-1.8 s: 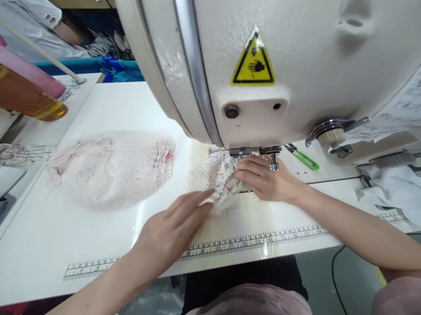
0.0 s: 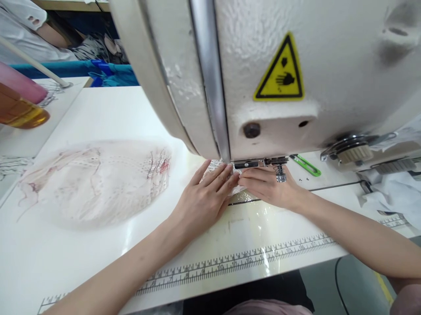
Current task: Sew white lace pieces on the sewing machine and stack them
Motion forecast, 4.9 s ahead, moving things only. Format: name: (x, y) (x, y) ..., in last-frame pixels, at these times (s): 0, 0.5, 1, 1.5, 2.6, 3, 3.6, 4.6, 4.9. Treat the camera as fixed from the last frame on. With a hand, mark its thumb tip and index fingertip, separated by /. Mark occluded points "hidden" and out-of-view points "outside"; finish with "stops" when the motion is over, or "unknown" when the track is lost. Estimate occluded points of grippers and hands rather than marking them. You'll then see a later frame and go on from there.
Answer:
white lace piece: (220, 173) (220, 172) (217, 165) (211, 163) (212, 162) (208, 159) (211, 163) stops
left hand: (231, 191)/(240, 176) (231, 188)/(241, 175) (220, 188)/(234, 177) (222, 189)/(231, 175) (231, 188)/(234, 172) (229, 186)/(234, 172) (223, 186)/(230, 180) (228, 198)/(228, 196) (227, 200)/(237, 175)
right hand: (250, 179)/(244, 183) (249, 178)/(245, 180) (245, 183)/(233, 186) (244, 182)/(237, 185) (249, 176)/(244, 178) (247, 176)/(240, 176) (249, 177)/(238, 179) (238, 198)/(235, 203) (238, 199)/(235, 203)

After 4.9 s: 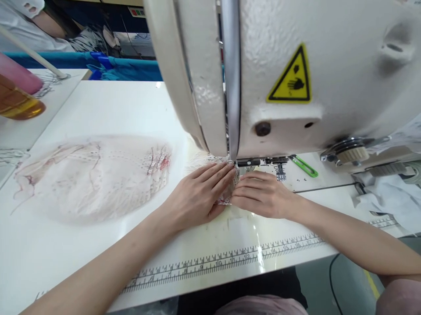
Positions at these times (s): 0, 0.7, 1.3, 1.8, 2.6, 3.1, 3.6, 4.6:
white lace piece: (212, 164) (224, 184) (224, 183) (226, 182) (215, 167) (208, 160) (204, 157) (203, 156)
left hand: (226, 198)/(237, 173) (222, 194)/(235, 176) (227, 194)/(235, 173) (229, 194)/(236, 172) (231, 193)/(237, 185) (227, 185)/(230, 181) (226, 183)/(231, 173) (229, 184)/(235, 169)
right hand: (238, 197)/(235, 201) (233, 199)/(234, 203) (242, 191)/(237, 196) (251, 182)/(243, 190) (250, 181)/(243, 187) (244, 183)/(233, 188) (244, 178)/(235, 181) (249, 174)/(236, 169)

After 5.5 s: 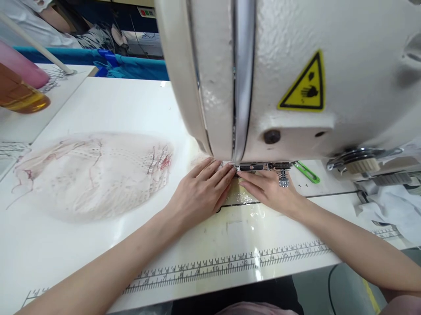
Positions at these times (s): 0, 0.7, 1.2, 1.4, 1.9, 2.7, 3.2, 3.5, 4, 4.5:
white lace piece: (95, 175) (95, 175) (95, 175) (95, 175) (95, 175) (101, 177) (100, 179) (152, 198) (224, 225) (228, 215)
left hand: (230, 185)/(235, 172) (230, 184)/(234, 169) (230, 184)/(233, 169) (230, 185)/(233, 169) (225, 181)/(230, 172) (121, 186)/(126, 187) (121, 189)/(129, 190) unknown
right hand: (243, 184)/(238, 174) (241, 185)/(238, 173) (242, 184)/(236, 170) (244, 183)/(238, 171) (253, 176)/(244, 170) (253, 180)/(245, 176) (256, 177)/(247, 175) unknown

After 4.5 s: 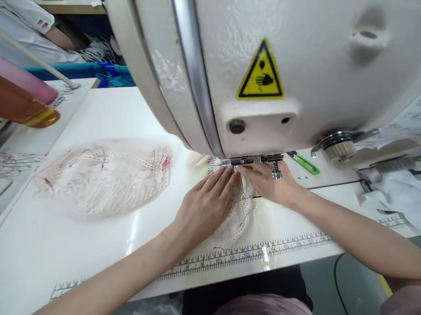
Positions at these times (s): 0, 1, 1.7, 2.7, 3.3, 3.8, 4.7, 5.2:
white lace piece: (227, 210) (224, 206) (221, 194) (221, 185) (216, 184) (217, 181) (214, 177) (214, 175)
left hand: (233, 194)/(238, 174) (231, 190)/(238, 172) (225, 245)/(233, 239) (224, 195)/(229, 199) (224, 202)/(237, 191) (227, 200)/(237, 187) (220, 195)/(227, 194) (212, 191)/(225, 185)
right hand: (254, 173)/(239, 171) (247, 172)/(236, 169) (258, 183)/(248, 193) (247, 196)/(244, 194) (244, 195)/(239, 196) (245, 188)/(239, 189) (242, 190)/(235, 192) (243, 185)/(231, 188)

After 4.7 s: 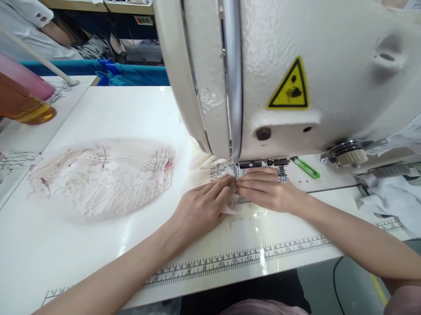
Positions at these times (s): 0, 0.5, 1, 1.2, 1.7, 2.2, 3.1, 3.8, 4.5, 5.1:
white lace piece: (219, 179) (218, 177) (218, 176) (217, 175) (215, 172) (214, 170) (209, 166) (207, 166) (206, 163) (205, 160)
left hand: (223, 197)/(231, 197) (215, 193)/(228, 188) (227, 193)/(236, 175) (230, 193)/(238, 176) (232, 192)/(241, 176) (231, 191)/(235, 187) (224, 187)/(233, 174) (231, 190)/(236, 174) (235, 190)/(241, 174) (221, 189)/(235, 180)
right hand: (245, 192)/(238, 194) (245, 188)/(233, 191) (248, 182)/(238, 185) (251, 178)/(241, 181) (250, 176)/(245, 178) (253, 176)/(241, 178) (245, 185)/(237, 186) (254, 179)/(244, 184) (252, 174)/(243, 176) (249, 180)/(236, 181)

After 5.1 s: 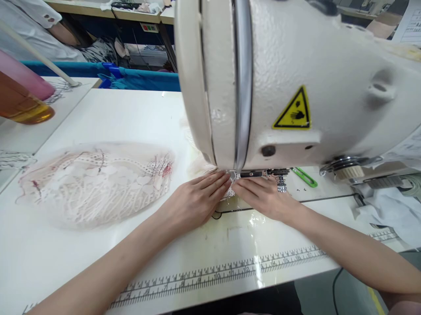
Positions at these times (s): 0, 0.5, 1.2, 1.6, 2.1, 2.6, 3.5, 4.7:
white lace piece: (205, 166) (204, 166) (200, 160) (199, 156) (199, 154) (202, 161) (198, 162) (207, 167)
white lace piece: (97, 185) (97, 185) (97, 185) (97, 185) (97, 185) (97, 185) (97, 185) (116, 184)
left hand: (220, 196)/(234, 187) (221, 194)/(233, 181) (228, 193)/(234, 180) (229, 193)/(233, 179) (230, 193)/(235, 178) (227, 195)/(237, 181) (228, 191)/(232, 177) (85, 188)/(88, 190)
right hand: (249, 187)/(235, 188) (246, 188)/(237, 190) (253, 186)/(237, 189) (255, 181)/(241, 182) (249, 182)/(238, 177) (246, 189)/(239, 180) (238, 194)/(236, 177) (251, 187)/(243, 181)

